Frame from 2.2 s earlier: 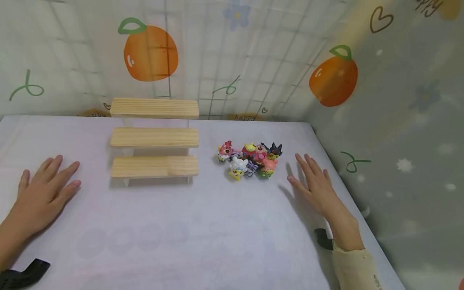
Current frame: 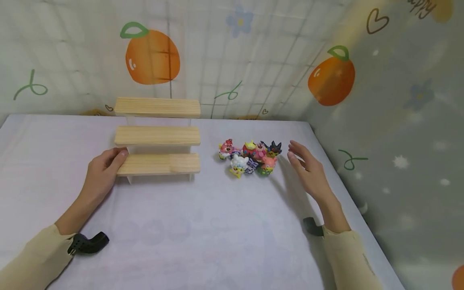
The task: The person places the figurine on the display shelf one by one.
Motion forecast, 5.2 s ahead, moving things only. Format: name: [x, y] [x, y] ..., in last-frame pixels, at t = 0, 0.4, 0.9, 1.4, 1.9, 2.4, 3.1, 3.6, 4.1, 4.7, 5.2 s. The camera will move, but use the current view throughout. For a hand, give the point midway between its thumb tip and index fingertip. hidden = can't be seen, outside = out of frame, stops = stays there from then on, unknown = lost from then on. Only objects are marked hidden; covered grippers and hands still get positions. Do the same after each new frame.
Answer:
yellow figurine with black eared hood: [274, 150] [274, 148] [273, 148] [274, 148] [275, 148] [280, 147] [289, 140] [286, 133] [259, 122] [225, 110] [202, 103]
right hand: [301, 148] [288, 144] [285, 142] [290, 143] [286, 148] [292, 145] [301, 138] [298, 132] [272, 120] [238, 109] [217, 102]

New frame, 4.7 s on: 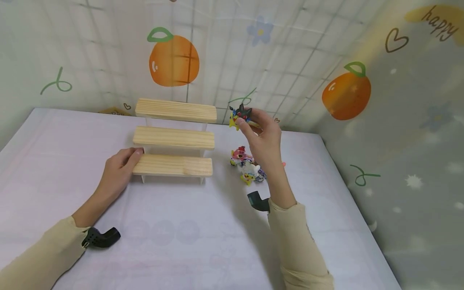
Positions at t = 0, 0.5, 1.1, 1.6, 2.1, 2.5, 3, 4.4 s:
yellow figurine with black eared hood: [240, 117] [219, 109] [212, 106] [205, 105] [175, 100] [157, 98] [147, 96] [147, 96]
right hand: [254, 117] [233, 109] [228, 110] [222, 109] [193, 106] [177, 104] [167, 103] [244, 118]

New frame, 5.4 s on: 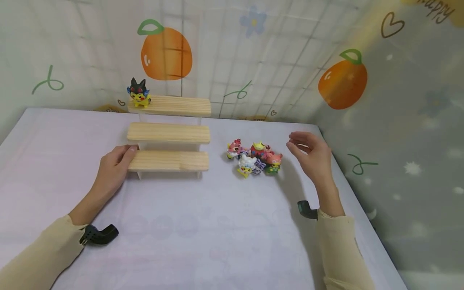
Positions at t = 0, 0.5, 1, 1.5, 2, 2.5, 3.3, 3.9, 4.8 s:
pink-hooded figurine with green body: [273, 163] [273, 163] [275, 167] [282, 161] [289, 149] [281, 135] [236, 113] [199, 100] [172, 94]
right hand: [300, 140] [288, 157] [287, 167] [293, 161] [301, 150] [292, 136] [250, 118] [217, 104] [190, 98]

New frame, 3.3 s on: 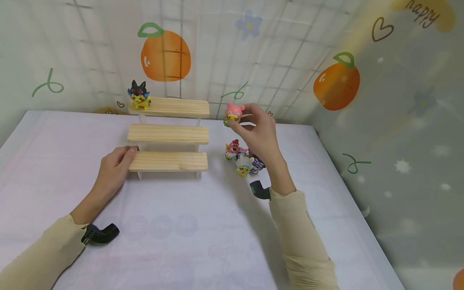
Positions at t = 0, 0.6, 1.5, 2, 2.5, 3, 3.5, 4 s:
pink-hooded figurine with green body: [233, 114] [198, 101] [171, 96] stops
right hand: [247, 118] [215, 105] [189, 99] [189, 103] [227, 110] [274, 121] [288, 127] [279, 146]

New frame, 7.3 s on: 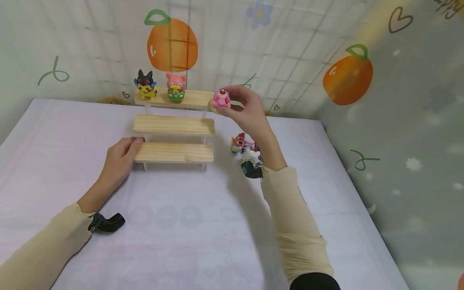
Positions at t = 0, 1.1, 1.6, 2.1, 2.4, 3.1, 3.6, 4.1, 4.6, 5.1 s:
pink bear figurine: [221, 100] [203, 93] stops
green alien figurine in red: [261, 144] [261, 144] [261, 144] [261, 144] [261, 144] [262, 143] [263, 141] [262, 139] [272, 131] [261, 126]
right hand: [235, 101] [224, 95] [256, 109] [287, 122] [282, 130] [275, 144] [276, 142] [275, 141] [284, 131] [274, 127]

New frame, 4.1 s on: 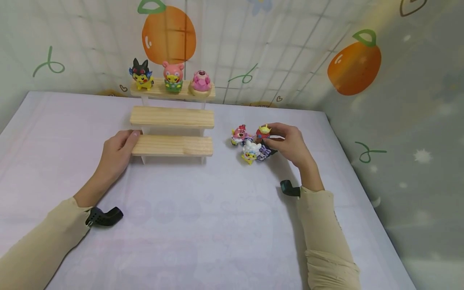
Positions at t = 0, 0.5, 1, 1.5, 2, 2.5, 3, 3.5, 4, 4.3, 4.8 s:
green alien figurine in red: [264, 132] [274, 124] [262, 118] [226, 112] [202, 108] [186, 109] [147, 107] [144, 105] stops
right hand: [277, 134] [287, 124] [275, 119] [240, 114] [218, 112] [202, 115] [167, 112] [164, 112] [182, 117] [208, 121] [280, 120]

